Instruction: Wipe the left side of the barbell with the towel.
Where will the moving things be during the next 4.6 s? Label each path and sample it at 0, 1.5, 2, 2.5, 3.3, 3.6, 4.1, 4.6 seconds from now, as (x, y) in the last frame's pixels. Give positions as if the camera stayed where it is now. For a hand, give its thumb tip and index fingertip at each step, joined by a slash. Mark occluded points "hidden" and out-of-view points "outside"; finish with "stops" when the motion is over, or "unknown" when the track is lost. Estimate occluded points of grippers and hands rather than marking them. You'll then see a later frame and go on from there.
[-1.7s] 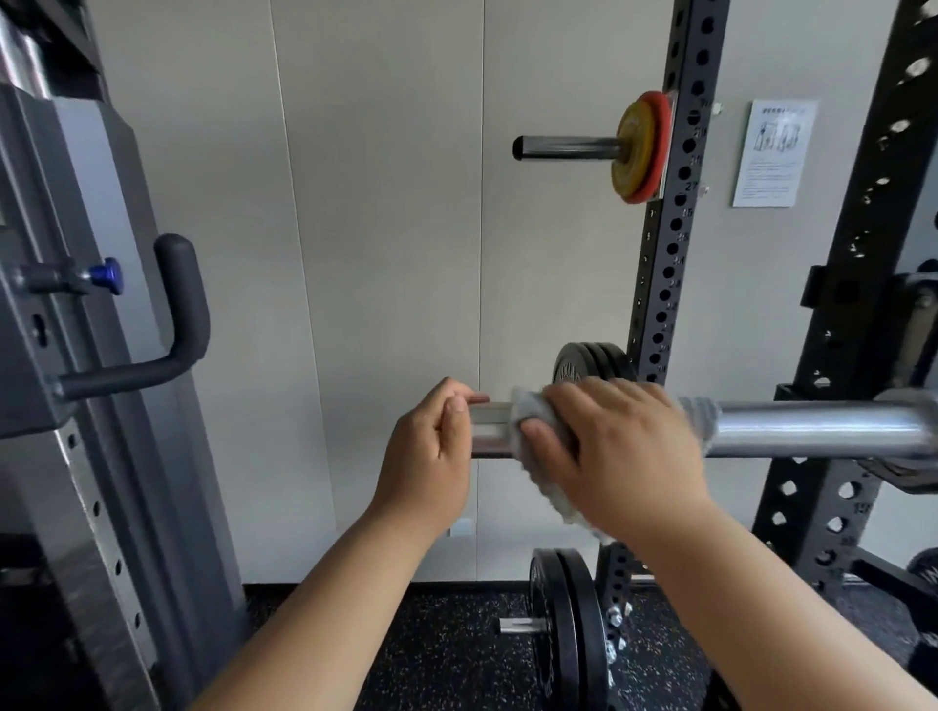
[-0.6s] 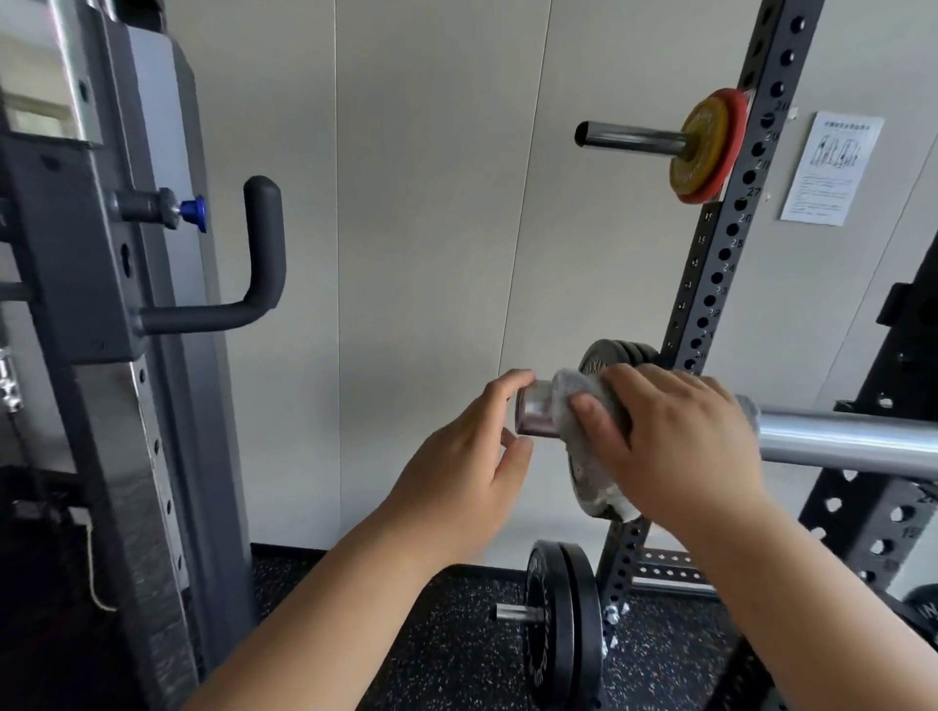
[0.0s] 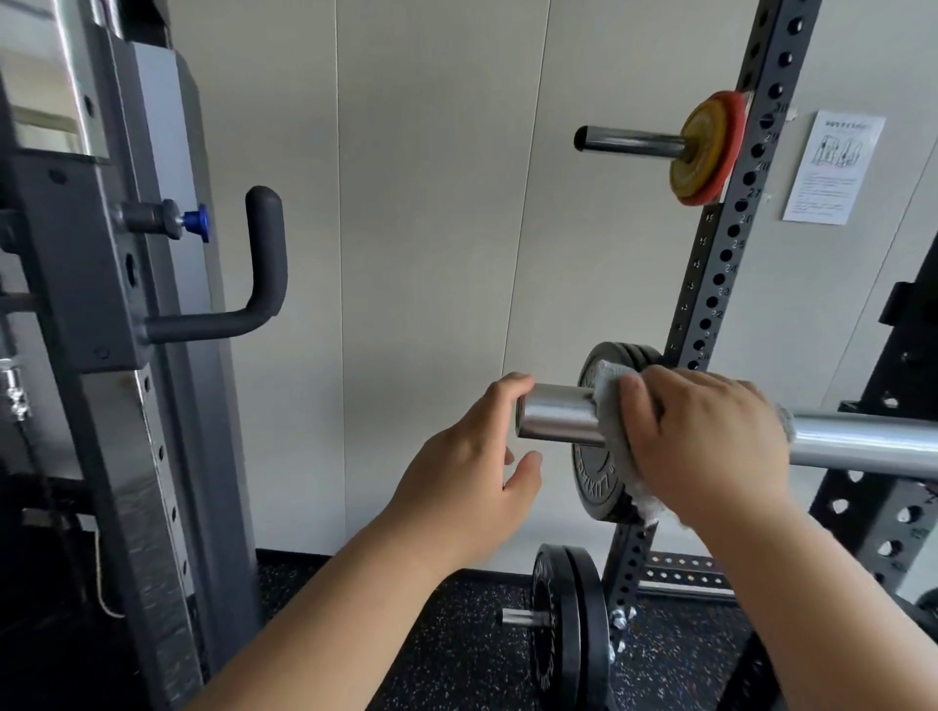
grey towel: (616, 432) (605, 463) (599, 456) (622, 458) (666, 460) (732, 462) (855, 472) (872, 483)
left hand: (536, 447)/(531, 375) (545, 439)/(530, 371) (540, 467)/(531, 380) (541, 452)/(532, 365) (597, 443)/(574, 399) (658, 440)/(624, 401) (762, 447)/(716, 412) (775, 396)/(733, 438)
right hand: (640, 369)/(659, 419) (629, 368)/(640, 414) (620, 362)/(633, 406) (646, 359)/(664, 418) (694, 394)/(706, 422) (761, 429)/(748, 411) (926, 414)/(899, 426) (937, 420)/(914, 435)

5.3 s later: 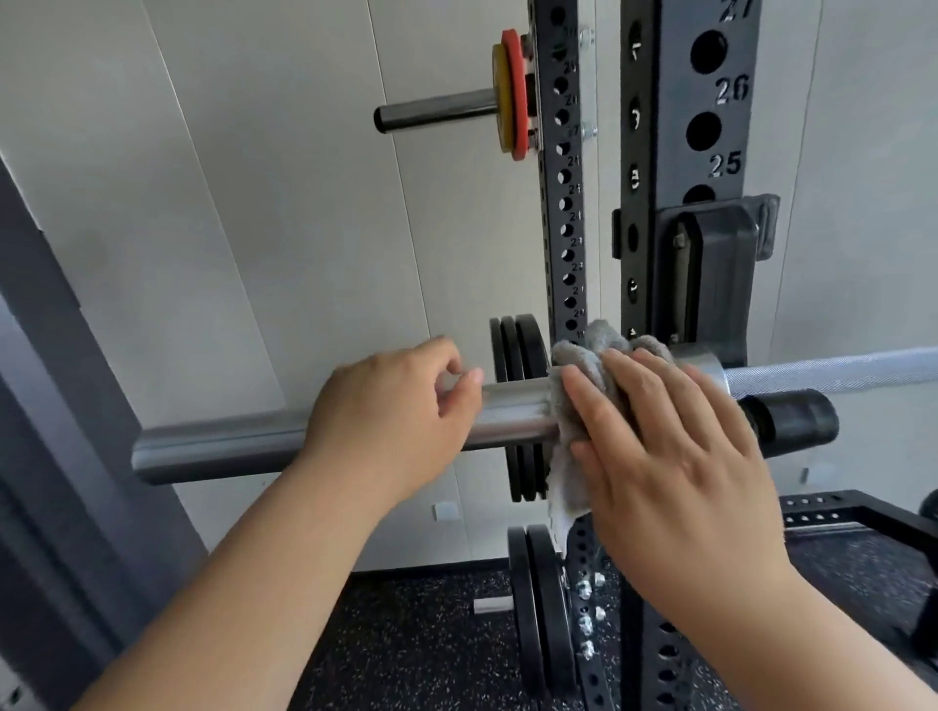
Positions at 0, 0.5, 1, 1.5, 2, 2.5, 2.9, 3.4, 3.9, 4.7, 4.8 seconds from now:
grey towel: (572, 425) (543, 455) (562, 455) (564, 457) (564, 418) (545, 484) (557, 478) (529, 487) (499, 484) (353, 454) (347, 455)
silver barbell: (513, 412) (510, 414) (537, 409) (536, 411) (525, 409) (510, 406) (513, 411) (457, 425) (337, 438) (243, 414) (239, 419)
left hand: (462, 358)/(432, 394) (458, 408)/(440, 403) (472, 351)/(433, 404) (466, 427)/(443, 396) (485, 349)/(432, 407) (466, 401)/(438, 406) (462, 408)/(445, 391) (345, 385)/(317, 439) (260, 395)/(236, 443) (240, 411)/(237, 439) (239, 409)/(237, 439)
right hand: (596, 428)/(593, 365) (568, 402)/(580, 373) (598, 395)/(600, 369) (602, 399)/(625, 348) (591, 389)/(619, 382) (559, 354)/(587, 396) (586, 373)/(613, 387) (552, 382)/(581, 386) (499, 371)/(549, 389) (303, 458)/(386, 396) (300, 474)/(376, 400)

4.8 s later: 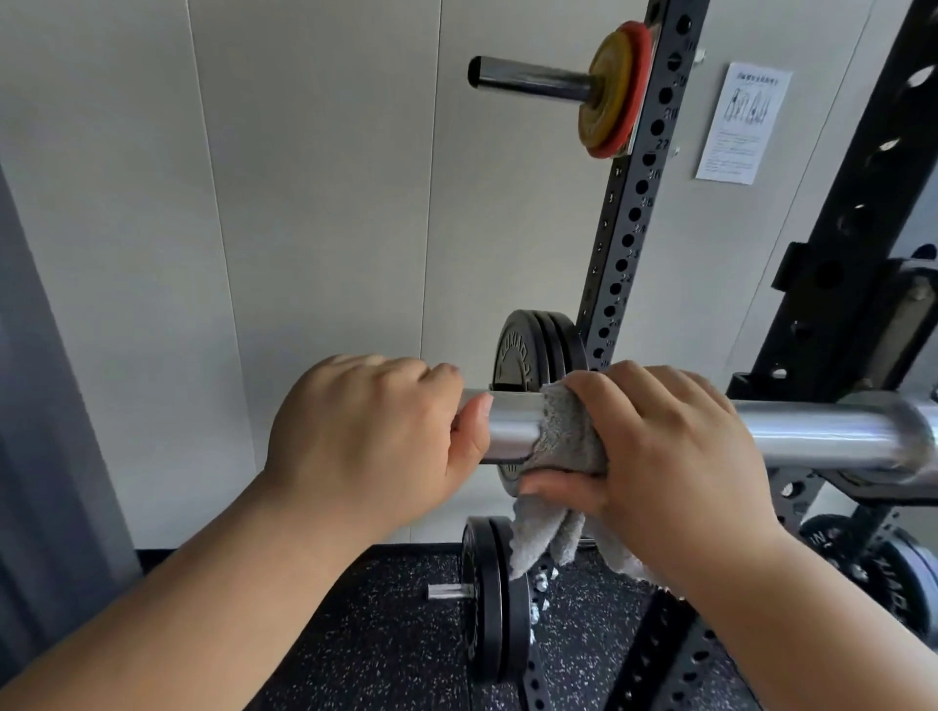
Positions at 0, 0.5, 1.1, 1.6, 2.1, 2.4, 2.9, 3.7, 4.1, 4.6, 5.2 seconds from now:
grey towel: (564, 454) (367, 503) (256, 502) (254, 436) (283, 455) (258, 496) (267, 438) (284, 509) (306, 501) (288, 510) (331, 483)
silver barbell: (784, 434) (614, 435) (483, 432) (362, 427) (364, 421) (373, 426) (424, 429) (489, 436) (505, 441) (553, 442) (591, 433)
left hand: (463, 385)/(422, 417) (339, 382)/(320, 411) (151, 346)/(216, 310) outside/(178, 308) outside/(227, 310) (47, 417)/(253, 324) (224, 468)/(249, 353) (211, 396)/(250, 387) (187, 406)/(243, 386) (218, 369)/(259, 389) (259, 336)/(265, 401)
right hand: (520, 472)/(582, 395) (369, 452)/(413, 410) (258, 454)/(311, 379) (219, 485)/(291, 395) (243, 461)/(319, 387) (186, 467)/(296, 393) (206, 462)/(302, 399) (242, 381)/(343, 409) (315, 362)/(380, 405) (333, 400)/(375, 391) (342, 452)/(352, 373)

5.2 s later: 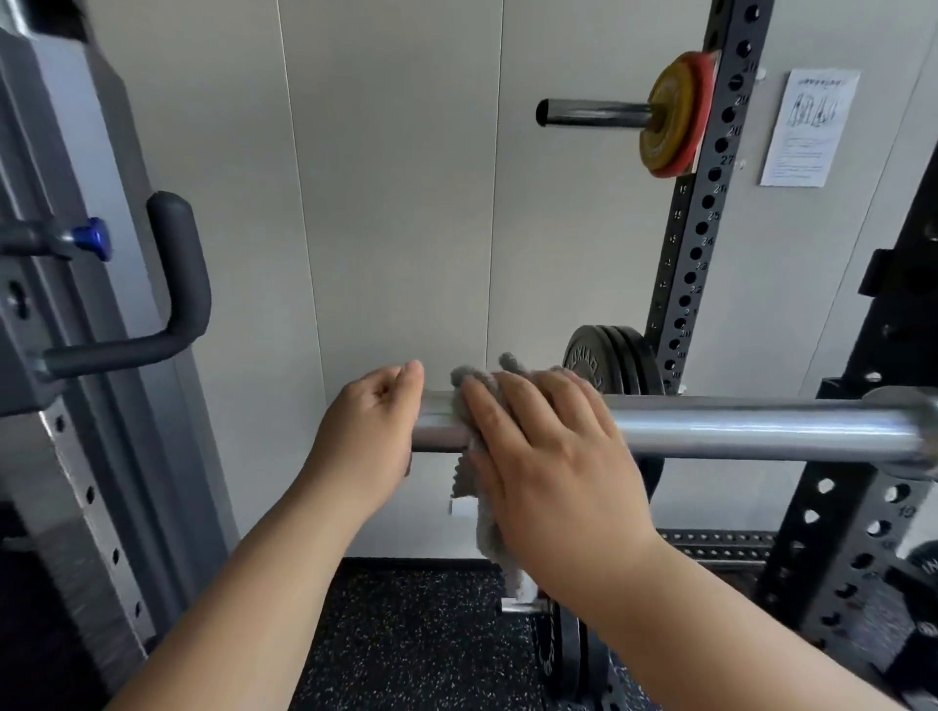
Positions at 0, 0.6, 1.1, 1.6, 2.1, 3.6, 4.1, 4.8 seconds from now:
grey towel: (476, 469) (479, 496) (613, 502) (681, 467) (820, 487) (912, 422) outside outside
silver barbell: (696, 427) (670, 425) (774, 425) (883, 430) (753, 426) (923, 436) outside outside
left hand: (416, 353)/(412, 406) (464, 362)/(451, 402) (535, 381)/(511, 367) (558, 425)/(517, 406) (707, 399)/(651, 425) outside/(854, 425) outside/(853, 414) outside/(856, 417)
right hand: (485, 443)/(486, 380) (486, 468)/(483, 391) (633, 465)/(610, 417) (693, 471)/(687, 399) (846, 476)/(840, 387) (875, 525)/outside outside outside

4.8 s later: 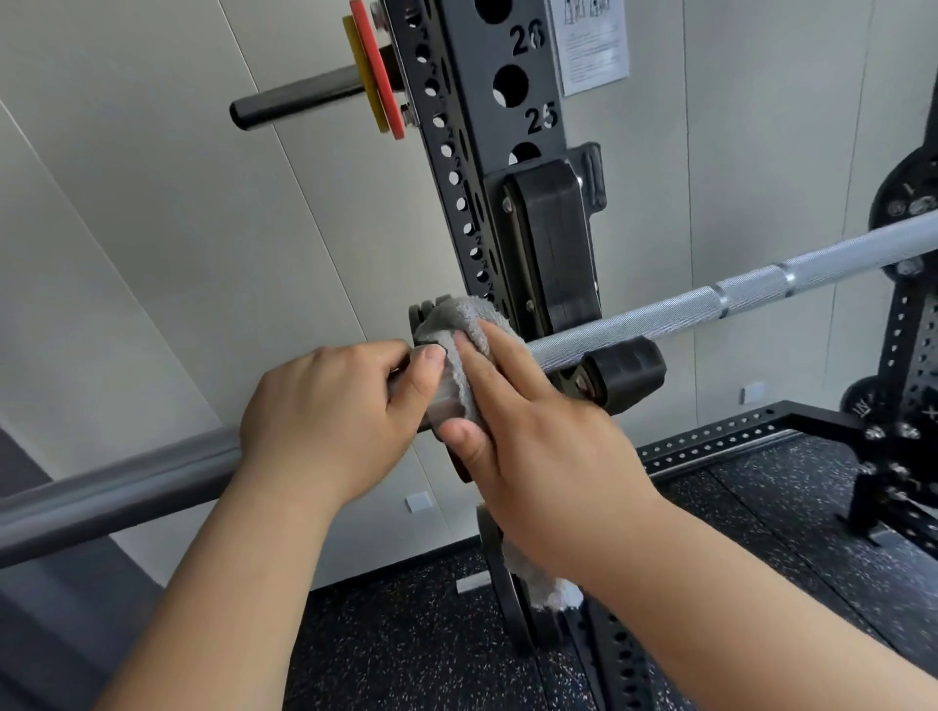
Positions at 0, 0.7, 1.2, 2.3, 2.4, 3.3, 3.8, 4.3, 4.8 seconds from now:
grey towel: (462, 352) (509, 351) (522, 338) (509, 346) (509, 347) (450, 368) (427, 376) (432, 381) (449, 378)
silver barbell: (443, 388) (451, 395) (452, 393) (440, 380) (439, 378) (384, 395) (353, 405) stops
left hand: (431, 352)/(384, 396) (432, 351)/(381, 399) (435, 354)/(387, 399) (497, 423)/(454, 300) (492, 418)/(459, 303) (411, 417)/(377, 377) (381, 426)/(350, 377) (375, 403)/(335, 397) (369, 392)/(306, 428)
right hand: (447, 413)/(463, 335) (509, 436)/(513, 364) (492, 447)/(505, 361) (513, 459)/(464, 347) (511, 468)/(470, 358) (472, 470)/(417, 381) (446, 473)/(390, 389) (448, 489)/(397, 395) (458, 485)/(401, 377)

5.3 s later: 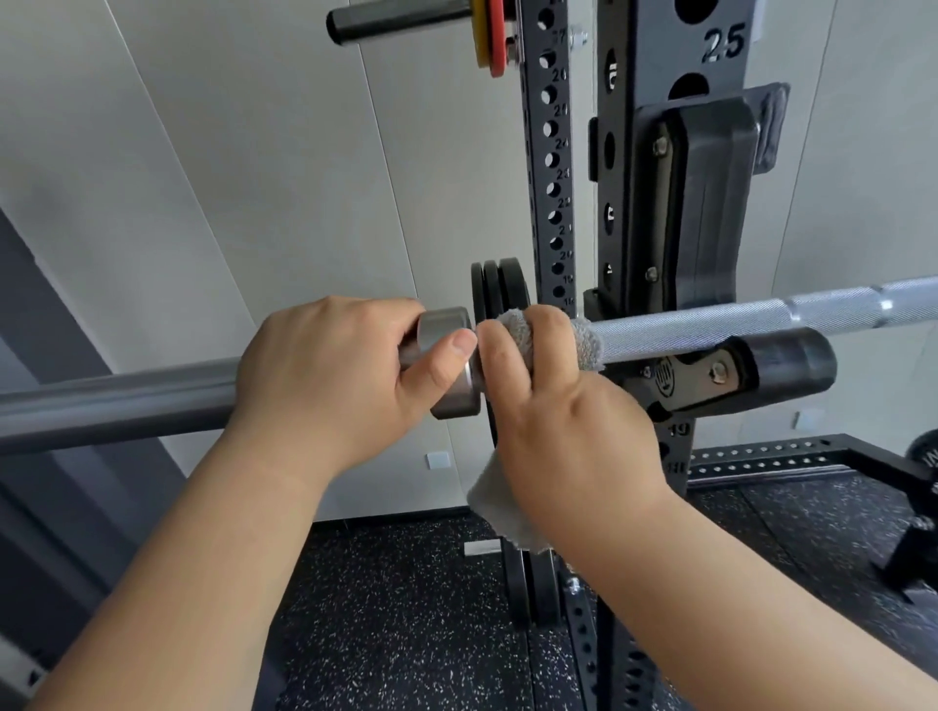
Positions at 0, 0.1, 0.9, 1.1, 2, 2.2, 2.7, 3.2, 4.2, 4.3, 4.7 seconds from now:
grey towel: (528, 352) (523, 342) (523, 418) (563, 519) (599, 503) (582, 471) (581, 491) (646, 494) (583, 429) (571, 448) (566, 442)
left hand: (464, 334)/(382, 363) (465, 335)/(382, 364) (461, 315)/(383, 358) (462, 318)/(383, 360) (463, 319)/(389, 360) (463, 321)/(390, 358) (465, 312)/(385, 356) stops
right hand: (520, 444)/(503, 333) (531, 421)/(506, 344) (462, 426)/(494, 330) (513, 373)/(522, 311) (518, 366)/(557, 359) (498, 374)/(547, 347) (485, 386)/(531, 354) (489, 356)/(558, 369) (486, 348)/(556, 365) (460, 329)/(558, 349) (464, 359)/(556, 364)

